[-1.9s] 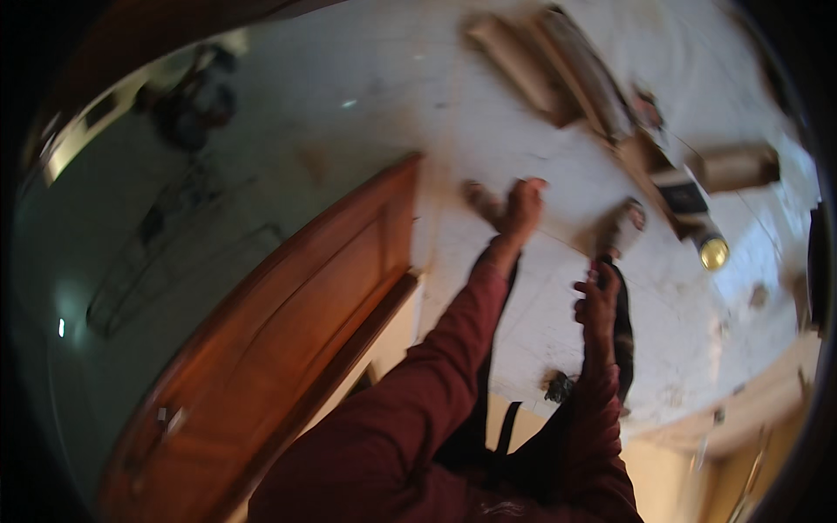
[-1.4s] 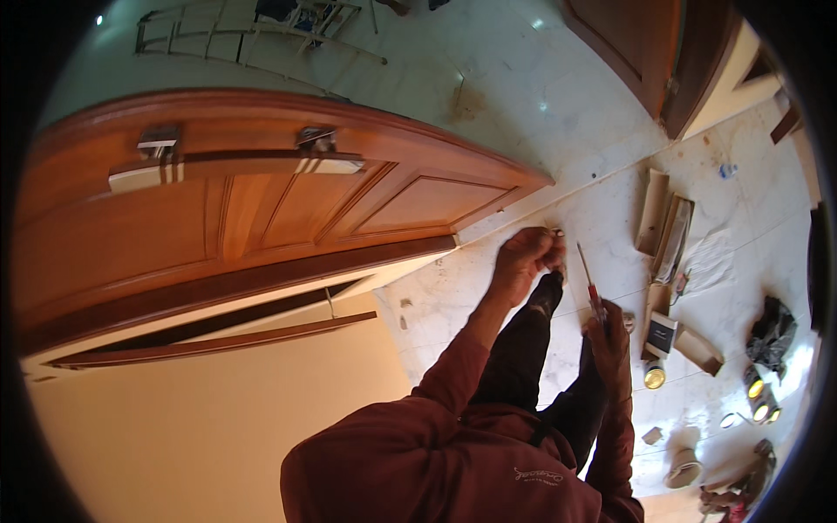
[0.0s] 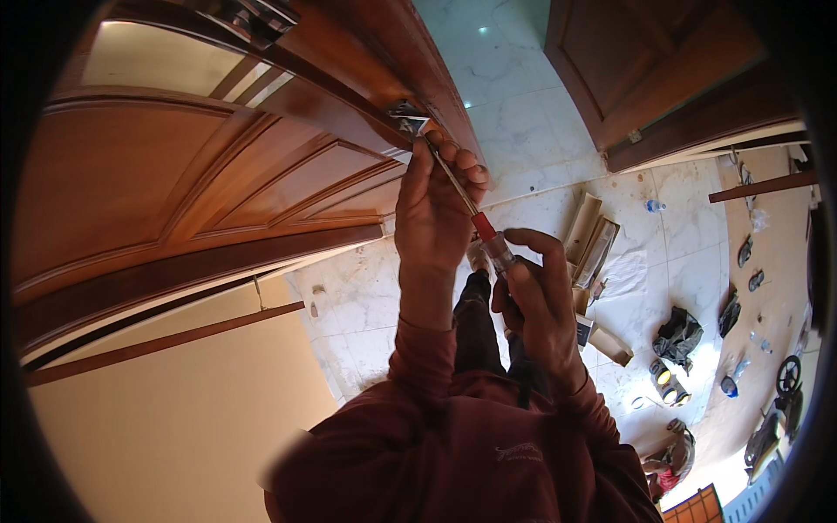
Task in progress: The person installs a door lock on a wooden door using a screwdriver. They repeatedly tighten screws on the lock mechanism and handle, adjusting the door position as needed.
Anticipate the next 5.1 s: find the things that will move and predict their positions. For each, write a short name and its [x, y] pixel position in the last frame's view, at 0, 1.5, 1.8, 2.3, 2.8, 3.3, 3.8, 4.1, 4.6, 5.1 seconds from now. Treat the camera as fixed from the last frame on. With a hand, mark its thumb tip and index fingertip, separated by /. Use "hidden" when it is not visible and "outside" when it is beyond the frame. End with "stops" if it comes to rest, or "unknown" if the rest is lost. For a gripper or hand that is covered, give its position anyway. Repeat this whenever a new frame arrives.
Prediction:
red and clear handled screwdriver: [481, 224] [524, 211] [489, 208] [465, 169] [447, 158] [430, 151] [452, 130] [452, 134] [471, 161] [474, 187]
left hand: [412, 150]/[433, 143] [433, 179]/[446, 172] [438, 167]/[455, 166] [374, 187]/[387, 175] [386, 170]/[370, 143] [388, 169]/[367, 144] [392, 198]/[373, 185] [427, 205]/[428, 193] [436, 195]/[441, 171] [442, 156]/[459, 139]
right hand: [519, 264]/[509, 242] [493, 196]/[494, 172] [478, 194]/[468, 168] [428, 148]/[435, 129] [424, 140]/[425, 125] [422, 137]/[433, 123] [413, 131]/[443, 127] [414, 135]/[439, 130] [449, 157]/[464, 137] [488, 236]/[496, 184]

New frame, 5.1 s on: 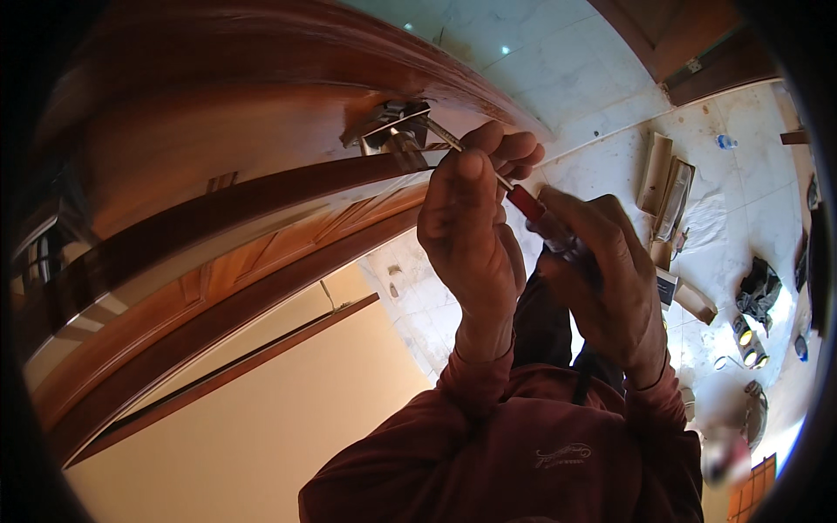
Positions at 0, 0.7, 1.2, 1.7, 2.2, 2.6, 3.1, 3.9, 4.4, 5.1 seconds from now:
red and clear handled screwdriver: [522, 199] [519, 183] [519, 190] [493, 207] [495, 214] [489, 230] [487, 226] [479, 225] [482, 210] [463, 218]
small metal screw: [435, 127] [417, 123] [410, 125] [394, 137] [395, 137] [399, 133] [398, 128] hidden hidden hidden
left hand: [465, 167]/[488, 127] [448, 169]/[475, 121] [454, 169]/[491, 141] [417, 174]/[485, 174] [420, 174]/[488, 184] [426, 173]/[489, 206] [420, 166]/[486, 201] [415, 165]/[471, 166] [415, 155]/[456, 150] [413, 163]/[449, 145]
right hand: [552, 256]/[553, 191] [555, 233]/[547, 178] [558, 240]/[550, 183] [545, 253]/[530, 202] [540, 259]/[531, 204] [531, 284]/[529, 226] [531, 279]/[524, 226] [517, 304]/[521, 239] [519, 287]/[510, 230] [478, 313]/[496, 248]

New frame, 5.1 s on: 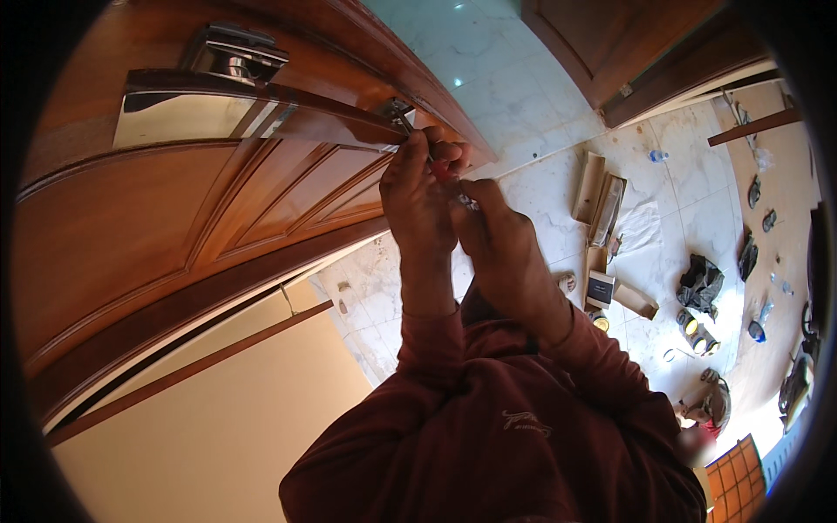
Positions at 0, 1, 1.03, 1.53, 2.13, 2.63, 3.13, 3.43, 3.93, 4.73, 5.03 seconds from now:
red and clear handled screwdriver: [441, 170] [455, 158] [454, 162] [447, 176] [443, 186] [447, 179] [451, 184] [439, 186] [441, 182] stops
left hand: [410, 139]/[432, 132] [424, 127]/[446, 127] [419, 130]/[441, 130] [417, 142]/[443, 142] [413, 147]/[443, 154] [413, 143]/[449, 145] [415, 152]/[452, 154] [410, 152]/[441, 159] [411, 150]/[442, 160] [413, 148]/[438, 150] [413, 146]/[435, 151]
right hand: [453, 220]/[462, 184] [507, 178]/[481, 184] [501, 182]/[477, 186] [469, 225]/[468, 199] [449, 235]/[464, 204] [470, 246]/[474, 184] [474, 244]/[478, 184] [464, 235]/[463, 200] [479, 215]/[464, 201] [462, 216]/[474, 182] [481, 220]/[447, 208]

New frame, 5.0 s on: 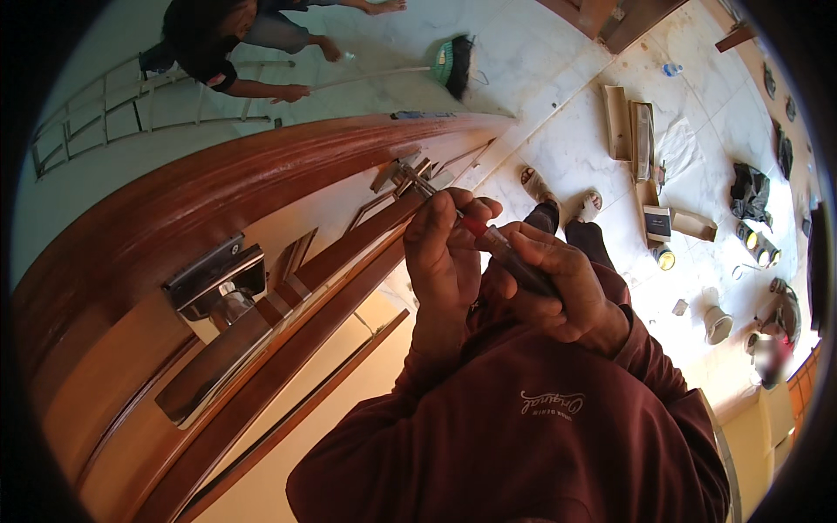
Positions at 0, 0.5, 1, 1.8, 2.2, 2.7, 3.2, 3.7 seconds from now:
red and clear handled screwdriver: [473, 225] [474, 229] [475, 224] [472, 222] [476, 215] [474, 203] [472, 197] [467, 223]
left hand: [436, 199]/[461, 196] [433, 202]/[461, 194] [435, 204]/[460, 191] [437, 196]/[460, 185] [436, 194]/[460, 185] [428, 182]/[452, 174] [428, 172]/[454, 165] [424, 196]/[453, 190]
right hand: [529, 264]/[492, 250] [516, 257]/[496, 241] [523, 247]/[498, 231] [501, 263]/[497, 223] [507, 261]/[505, 209] [510, 249]/[507, 209] [516, 237]/[504, 203] [515, 249]/[489, 232]

